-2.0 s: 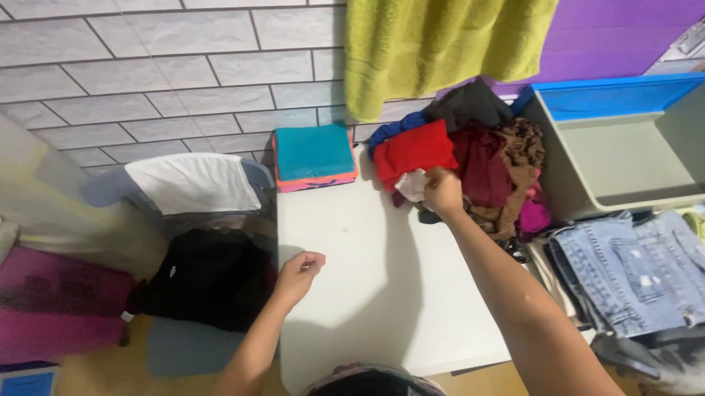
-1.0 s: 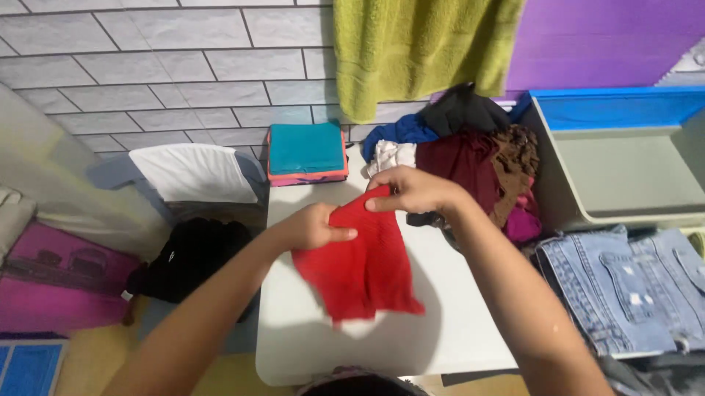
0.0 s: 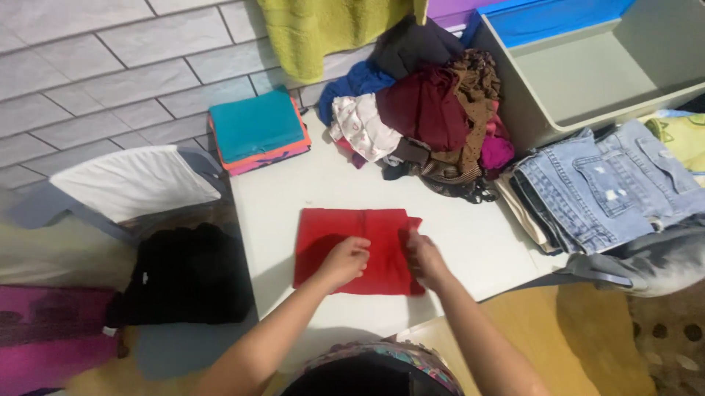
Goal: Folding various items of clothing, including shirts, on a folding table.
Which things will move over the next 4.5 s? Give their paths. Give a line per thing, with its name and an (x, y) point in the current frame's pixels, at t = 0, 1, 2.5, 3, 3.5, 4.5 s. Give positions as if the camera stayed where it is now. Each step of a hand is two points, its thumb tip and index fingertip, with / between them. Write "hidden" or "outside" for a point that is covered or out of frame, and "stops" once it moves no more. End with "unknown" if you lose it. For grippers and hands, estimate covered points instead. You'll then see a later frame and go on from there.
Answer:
red ribbed shirt: (359, 249) (340, 249) (360, 255) (367, 266) (364, 273) (369, 278)
left hand: (367, 253)/(369, 245) (375, 247)/(364, 248) (306, 293)/(302, 274) (286, 351)/(299, 348) (253, 254)/(251, 257) (254, 256)/(246, 255)
right hand: (413, 232)/(405, 242) (375, 240)/(369, 238) (434, 240)/(434, 228) (489, 303)/(483, 299) (467, 257)/(470, 255) (466, 237)/(469, 238)

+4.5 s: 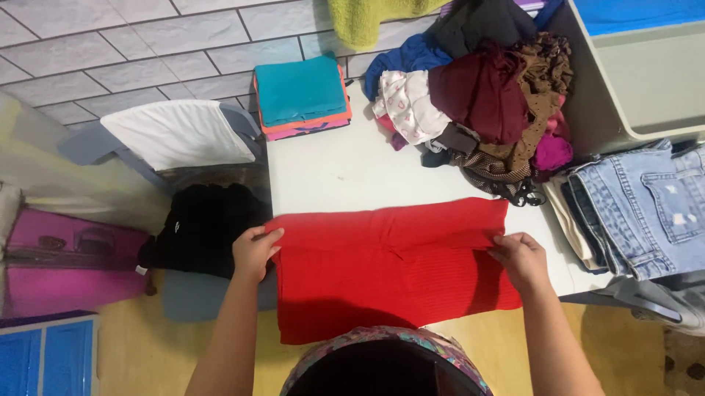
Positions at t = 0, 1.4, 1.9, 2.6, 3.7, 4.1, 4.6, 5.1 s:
red ribbed shirt: (391, 267) (383, 235) (385, 233) (381, 235) (377, 252) (381, 253) (372, 260) (385, 255)
left hand: (279, 229)/(271, 227) (285, 233)/(269, 235) (266, 232)/(263, 240) (286, 300)/(272, 295) (302, 221)/(293, 198) (280, 212)/(264, 207) (258, 204)/(253, 202) (269, 205)/(270, 202)
right hand: (501, 238)/(504, 240) (440, 237)/(449, 218) (444, 238)/(455, 215) (498, 270)/(507, 272) (434, 200)/(436, 174) (439, 201)/(441, 174) (437, 200)/(442, 173) (433, 178)/(418, 161)

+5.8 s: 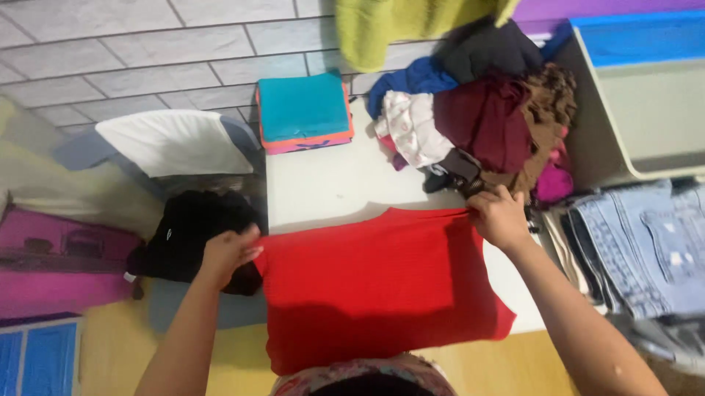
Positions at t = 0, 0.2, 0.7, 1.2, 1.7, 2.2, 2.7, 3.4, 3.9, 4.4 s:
left hand: (245, 222)/(250, 235) (263, 283)/(254, 272) (259, 272)/(260, 271) (266, 278)/(272, 282) (274, 258)/(276, 264) (271, 257)/(282, 255) (266, 265)/(269, 264) (258, 272)/(259, 262) (359, 258)/(364, 242) (392, 279)/(388, 240)
right hand: (474, 220)/(471, 211) (496, 272)/(484, 255) (488, 304)/(483, 294) (488, 266)/(502, 259) (480, 250)/(471, 239) (488, 242)/(490, 225) (486, 259)/(491, 220) (488, 277)/(489, 236) (494, 236)/(491, 227) (436, 257)/(443, 226)

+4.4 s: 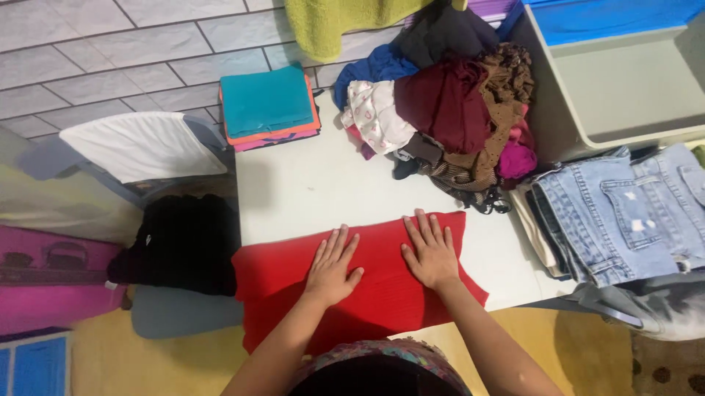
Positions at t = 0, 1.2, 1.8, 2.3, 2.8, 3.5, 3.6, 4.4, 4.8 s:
left hand: (360, 269)/(355, 232) (320, 269)/(341, 243) (295, 274)/(304, 253) (304, 268)/(316, 272) (271, 249)/(286, 245) (232, 271)/(231, 259) (228, 267)/(234, 251) (279, 296)/(281, 285) (418, 278)/(418, 246)
right hand: (402, 246)/(408, 215) (425, 267)/(412, 233) (435, 264)/(420, 237) (337, 279)/(338, 241) (345, 263)/(339, 246) (444, 260)/(432, 237) (454, 264)/(436, 239) (448, 262)/(439, 245) (446, 233)/(439, 224)

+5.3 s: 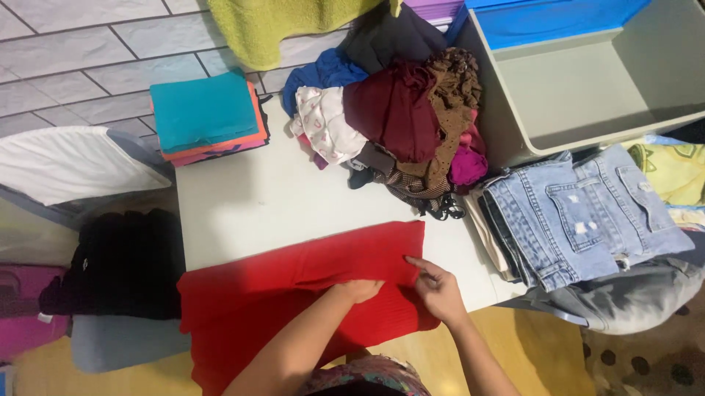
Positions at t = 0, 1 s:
left hand: (384, 274)/(387, 258) (313, 294)/(308, 260)

